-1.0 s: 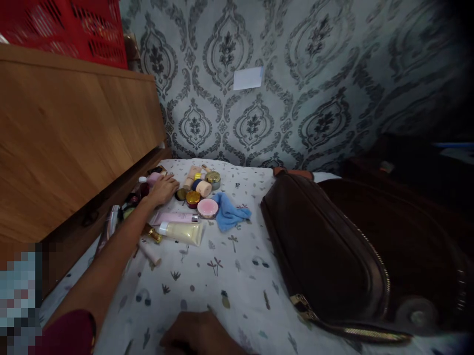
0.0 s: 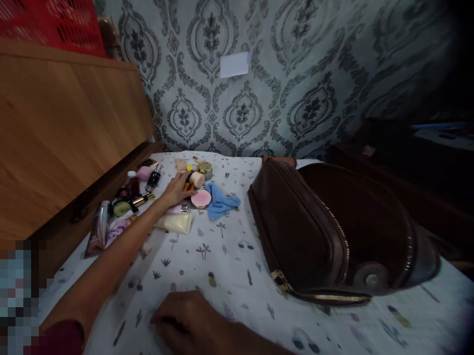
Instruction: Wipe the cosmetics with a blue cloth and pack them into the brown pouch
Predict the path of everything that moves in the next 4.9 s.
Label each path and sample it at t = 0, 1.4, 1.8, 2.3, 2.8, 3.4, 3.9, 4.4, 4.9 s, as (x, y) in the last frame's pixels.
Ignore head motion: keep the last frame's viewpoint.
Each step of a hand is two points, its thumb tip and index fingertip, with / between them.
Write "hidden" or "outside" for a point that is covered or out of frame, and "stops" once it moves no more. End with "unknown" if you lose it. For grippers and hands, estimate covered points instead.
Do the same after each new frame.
frosted jar with gold lid: (205, 171) (205, 171) (205, 171) (205, 171) (205, 171) (205, 171) (199, 166) (193, 162) (166, 174)
left hand: (195, 191)/(192, 172) (191, 216)/(195, 200) (221, 207)/(228, 195) (209, 175)/(210, 166) (187, 171)/(184, 168) (167, 180)/(162, 176) (213, 170)/(208, 164) (195, 160)/(189, 153) (176, 187)/(175, 175)
right hand: (160, 332)/(145, 324) (161, 330)/(147, 327) (163, 331)/(145, 332) (164, 330)/(147, 333) (165, 331)/(147, 327) (166, 330)/(148, 327) (168, 331)/(152, 353) (166, 330)/(146, 331) (164, 330)/(146, 331)

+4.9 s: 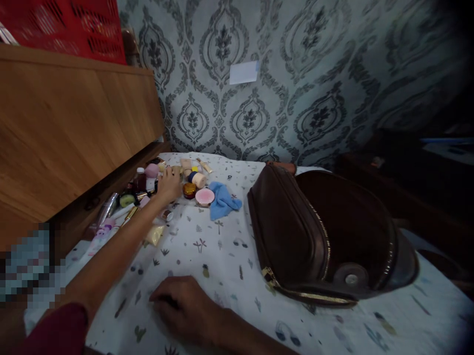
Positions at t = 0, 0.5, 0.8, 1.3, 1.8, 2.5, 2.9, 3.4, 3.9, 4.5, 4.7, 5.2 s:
blue cloth: (223, 200) (223, 200) (223, 200) (216, 198) (228, 199) (197, 247) (207, 245) (209, 249) (218, 258) (232, 232) (223, 222) (200, 215)
frosted jar with gold lid: (172, 172) (175, 175) (175, 175) (175, 175) (175, 175) (181, 170) (179, 187) (184, 195) (186, 205) (196, 226) (206, 237) (206, 237)
left hand: (180, 184)/(180, 174) (185, 199)/(189, 187) (197, 198)/(198, 184) (166, 214)/(172, 209) (171, 190)/(174, 183) (183, 174)/(180, 168) (181, 181)/(180, 179) (183, 196)/(182, 195) (187, 202)/(189, 199) (198, 213)/(197, 219) (204, 215)/(207, 215) (206, 218)/(206, 213)
right hand: (160, 307)/(144, 306) (159, 307)/(143, 308) (171, 277)/(160, 278) (214, 212)/(222, 198) (232, 202)/(236, 201) (211, 255)/(211, 256) (223, 244)/(220, 237) (225, 243)/(221, 239) (230, 234)/(225, 238) (250, 221)/(242, 225) (251, 225)/(238, 227) (218, 248)/(223, 228)

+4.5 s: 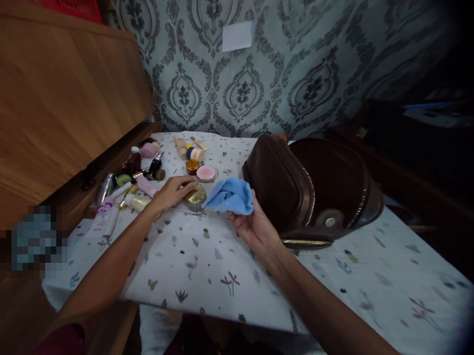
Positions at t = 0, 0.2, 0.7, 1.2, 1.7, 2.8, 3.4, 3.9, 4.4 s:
blue cloth: (230, 196) (222, 187) (200, 184) (194, 195) (197, 196) (196, 196) (199, 201) (198, 199) (197, 209)
frosted jar with gold lid: (196, 198) (206, 207) (206, 207) (206, 207) (206, 207) (207, 207) (216, 204) (212, 205) (216, 202)
left hand: (198, 183)/(196, 191) (203, 185)/(206, 186) (206, 188)/(205, 184) (192, 200)/(203, 187) (195, 201)/(205, 191) (193, 202)/(204, 194) (207, 194)/(216, 192) (197, 185)/(205, 184) (203, 186)/(214, 186)
right hand: (247, 186)/(239, 191) (248, 188)/(236, 192) (219, 211)/(221, 195) (227, 228)/(230, 206) (288, 218)/(316, 192) (199, 221)/(205, 198) (202, 216)/(212, 199) (202, 217)/(209, 200) (211, 210)/(211, 196)

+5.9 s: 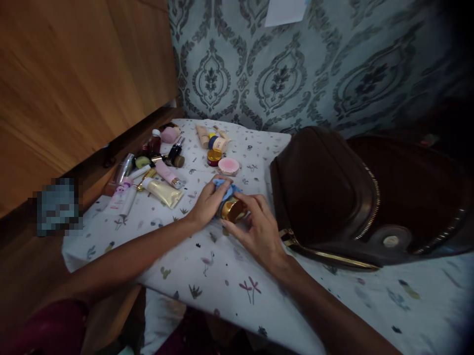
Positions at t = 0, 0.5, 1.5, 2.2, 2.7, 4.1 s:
blue cloth: (224, 189) (224, 188) (222, 189) (235, 196) (230, 207) (220, 194)
frosted jar with gold lid: (231, 208) (229, 207) (232, 205) (251, 204) (245, 210) (239, 199)
left hand: (232, 181)/(232, 185) (230, 180)/(232, 186) (231, 178)/(232, 189) (251, 195)/(242, 190) (243, 188)/(242, 205) (231, 176)/(230, 192)
right hand: (223, 219)/(231, 194) (225, 218)/(227, 193) (224, 216)/(237, 193) (255, 200)/(251, 190) (242, 209)/(242, 193) (239, 211)/(251, 181)

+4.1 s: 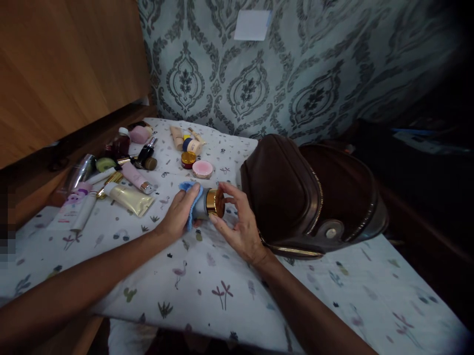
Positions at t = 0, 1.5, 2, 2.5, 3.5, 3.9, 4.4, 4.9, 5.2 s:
left hand: (202, 179)/(202, 195) (201, 184)/(202, 192) (201, 184)/(202, 188) (201, 184)/(201, 196) (201, 183)/(200, 197) (202, 186)/(200, 194) (200, 183)/(200, 197) (200, 181)/(197, 198) (208, 191)/(204, 195)
right hand: (210, 215)/(221, 185) (205, 219)/(213, 190) (207, 217)/(212, 191) (209, 216)/(214, 192) (208, 217)/(213, 190) (213, 213)/(217, 189) (209, 214)/(216, 192) (209, 213)/(215, 189) (214, 206)/(217, 192)

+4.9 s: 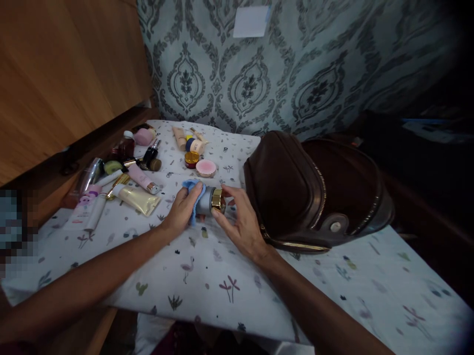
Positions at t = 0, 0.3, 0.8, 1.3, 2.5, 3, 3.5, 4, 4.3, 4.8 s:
blue cloth: (193, 193) (199, 194) (209, 202) (220, 211) (268, 175) (305, 189) (298, 191) (278, 144) (290, 144) (269, 142)
frosted jar with gold lid: (213, 199) (217, 204) (225, 208) (234, 211) (378, 201) (381, 152) (363, 156) (346, 160) stops
left hand: (205, 180)/(202, 197) (213, 189)/(208, 194) (220, 198)/(217, 199) (222, 224)/(232, 206) (288, 147)/(286, 154) (293, 194)/(327, 186) (288, 200)/(324, 190) (271, 144)/(297, 120) (280, 141)/(295, 143) (266, 143)/(277, 143)
right hand: (214, 210)/(219, 188) (219, 203)/(221, 190) (224, 203)/(221, 198) (238, 189)/(226, 209) (379, 241)/(377, 160) (335, 155)/(342, 142) (273, 161)/(277, 156) (327, 148)/(335, 134) (355, 160)/(342, 152) (363, 158)/(342, 144)

